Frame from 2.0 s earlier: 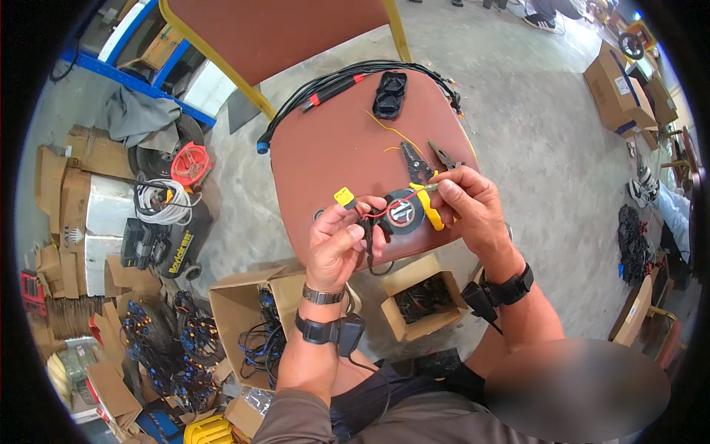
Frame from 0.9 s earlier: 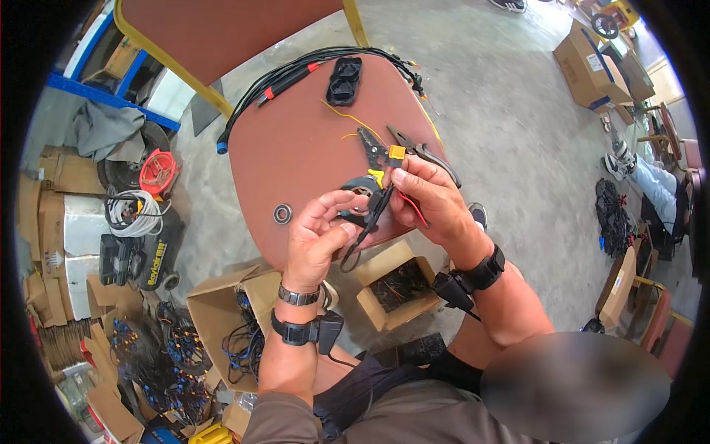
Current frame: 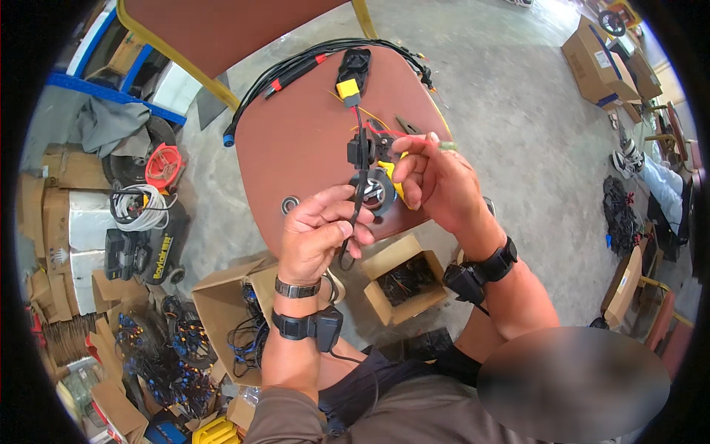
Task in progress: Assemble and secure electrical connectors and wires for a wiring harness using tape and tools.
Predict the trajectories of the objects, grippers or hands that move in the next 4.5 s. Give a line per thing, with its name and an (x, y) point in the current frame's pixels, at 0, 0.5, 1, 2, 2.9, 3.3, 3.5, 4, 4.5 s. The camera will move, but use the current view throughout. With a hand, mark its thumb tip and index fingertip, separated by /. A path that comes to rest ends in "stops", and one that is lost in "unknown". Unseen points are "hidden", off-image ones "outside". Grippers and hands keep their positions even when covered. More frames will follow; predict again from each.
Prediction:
wire harness with yellow connector and black fuse holder: (362, 152) (374, 146) (416, 119) (429, 141) (425, 154) (409, 160) (402, 165) (388, 160) (364, 192)
left hand: (345, 226)/(353, 188) (364, 215)/(354, 177) (375, 223)/(392, 215) (381, 219)/(386, 216) (365, 213)/(372, 217) (364, 213)/(374, 225) (362, 214)/(369, 219) (360, 211)/(364, 201) (344, 199)/(350, 186)
right hand: (425, 137)/(398, 146) (371, 190)/(373, 194) (405, 150)/(392, 163) (396, 167)/(396, 193) (394, 173)/(389, 189) (383, 180)/(375, 196) (383, 177)/(377, 182) (401, 160)/(390, 176) (377, 186)/(375, 205)

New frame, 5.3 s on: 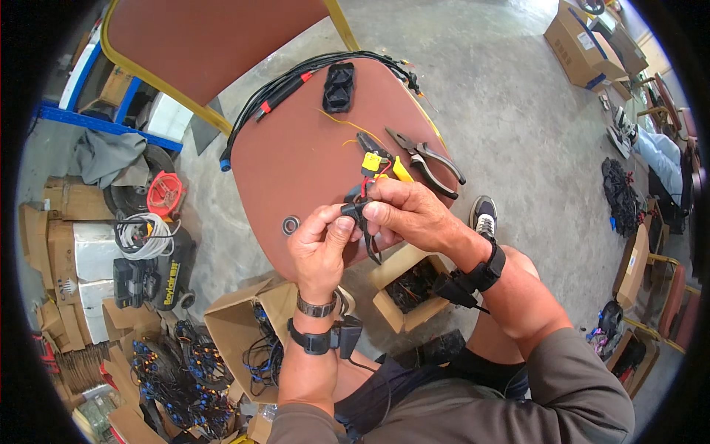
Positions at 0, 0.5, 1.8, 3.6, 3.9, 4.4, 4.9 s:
wire harness with yellow connector and black fuse holder: (359, 209) (359, 213) (359, 211) (354, 225) (352, 224) (351, 223) (316, 215)
left hand: (347, 218)/(352, 208) (349, 222)/(352, 211) (353, 217)/(361, 205) (372, 230)/(355, 212) (368, 228)/(356, 208) (353, 222)/(359, 216) (310, 211)/(323, 205)
right hand: (370, 206)/(370, 220) (369, 216)/(370, 228) (374, 191)/(368, 199) (369, 214)/(367, 206) (369, 211)/(367, 206) (367, 216)/(364, 212) (387, 204)/(371, 179)

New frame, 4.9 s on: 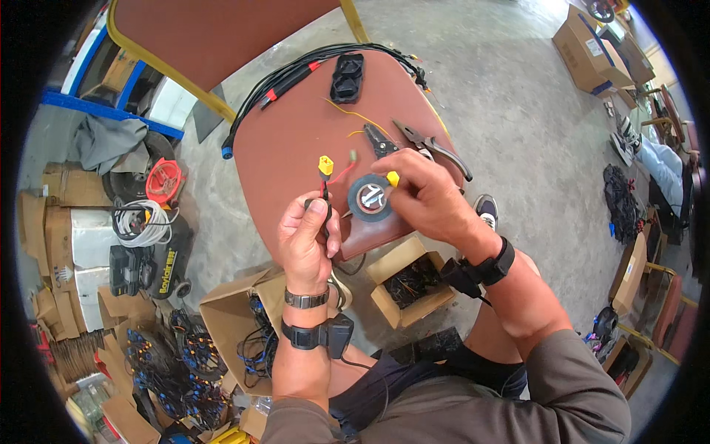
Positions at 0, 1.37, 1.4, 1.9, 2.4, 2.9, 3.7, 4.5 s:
wire harness with yellow connector and black fuse holder: (319, 205) (300, 224) (303, 225) (330, 221) (334, 226) (348, 287) (335, 278) (321, 271)
roll of black electrical tape: (371, 198) (378, 204) (378, 207) (381, 218) (385, 230) (400, 299) (385, 273) (371, 271)
left hand: (314, 201)/(327, 195) (327, 219)/(315, 202) (331, 220)/(316, 202) (359, 220)/(347, 201) (368, 227)/(353, 207) (385, 292)/(364, 268) (363, 278)/(348, 262) (353, 266)/(335, 251)
right hand: (392, 197)/(377, 171) (374, 195)/(362, 183) (375, 198)/(361, 187) (374, 215)/(357, 197) (376, 228)/(363, 199) (399, 287)/(376, 258) (374, 275)/(358, 254) (384, 267)/(372, 252)

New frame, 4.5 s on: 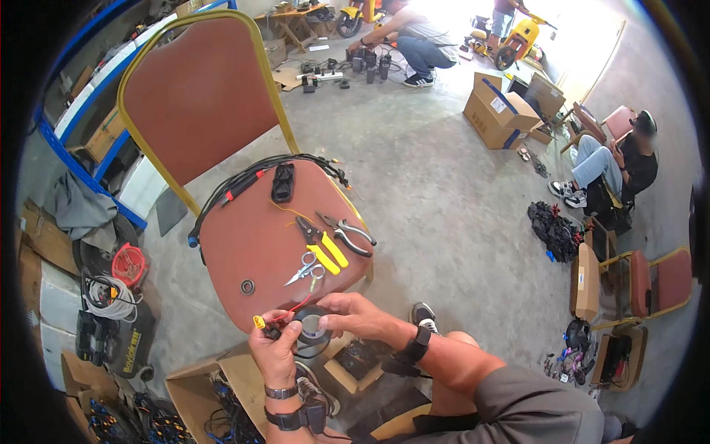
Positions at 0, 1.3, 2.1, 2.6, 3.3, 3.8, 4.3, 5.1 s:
wire harness with yellow connector and black fuse holder: (272, 330) (265, 330) (281, 329) (302, 327) (309, 322) (322, 329) (299, 318) (277, 317)
roll of black electrical tape: (312, 326) (302, 313) (339, 306) (340, 326) (351, 325) (359, 322) (349, 317) (313, 312)
left hand: (297, 323)/(282, 314) (287, 320)/(274, 312) (293, 335)/(291, 313) (321, 325)/(312, 321) (318, 322)/(315, 322) (331, 332)/(329, 335) (306, 316)/(307, 317) (293, 314)/(288, 309)
right hand: (321, 321)/(312, 315) (327, 311)/(315, 297) (336, 293)/(323, 288) (324, 318)/(316, 306) (332, 298)/(324, 306) (339, 292)/(332, 309) (335, 298)/(324, 295) (325, 304)/(311, 290)

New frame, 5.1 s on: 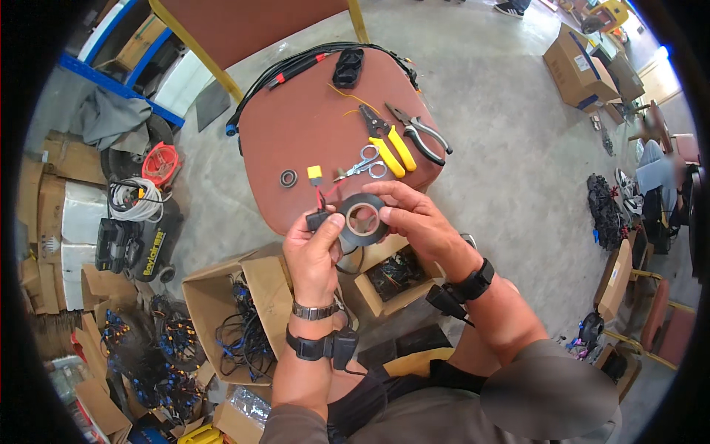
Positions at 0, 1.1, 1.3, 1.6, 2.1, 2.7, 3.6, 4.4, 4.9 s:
roll of black electrical tape: (363, 219) (355, 206) (354, 202) (348, 212) (352, 220) (353, 226) (352, 226) (346, 224) (344, 223)
left hand: (339, 217)/(334, 211) (330, 203)/(328, 192) (342, 206)/(335, 192) (340, 208)/(334, 206) (343, 212)/(336, 199) (348, 219)/(335, 201) (342, 224)/(329, 204) (340, 217)/(325, 202) (331, 217)/(320, 203)
right hand: (381, 211)/(365, 192) (377, 215)/(358, 216) (377, 214)/(357, 214) (371, 230)/(349, 221) (369, 234)/(352, 228) (367, 217)/(365, 238) (374, 229)/(353, 226) (369, 240)/(350, 226) (364, 240)/(360, 211)

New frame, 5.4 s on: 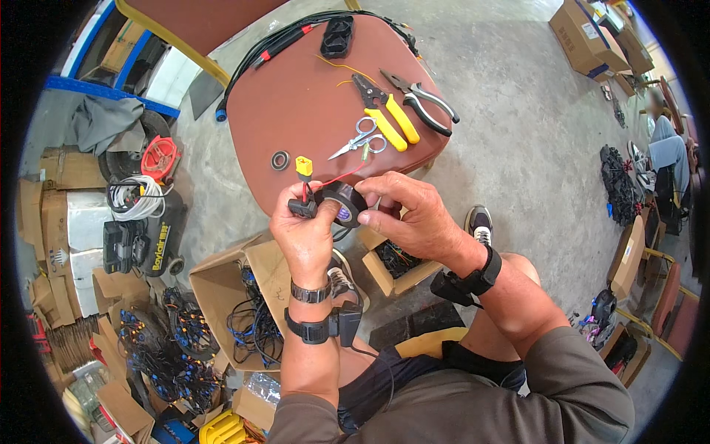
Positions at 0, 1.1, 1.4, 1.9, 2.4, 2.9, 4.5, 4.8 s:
wire harness with yellow connector and black fuse holder: (303, 206) (320, 211) (322, 210) (322, 210) (314, 207) (319, 208) stops
roll of black electrical tape: (343, 205) (356, 214) (357, 214) (358, 215) (353, 212) (357, 213) stops
left hand: (332, 200)/(319, 188) (344, 207)/(333, 189) (345, 208)/(336, 192) (347, 207)/(337, 191) (342, 204)/(330, 188) (345, 206)/(333, 190) (347, 206)/(338, 193) (345, 207)/(339, 191)
right hand: (367, 219)/(362, 191) (385, 206)/(370, 173) (385, 208)/(368, 175) (386, 207)/(366, 180) (385, 208)/(367, 178) (384, 206)/(369, 172) (388, 210)/(369, 179) (389, 209)/(370, 178)

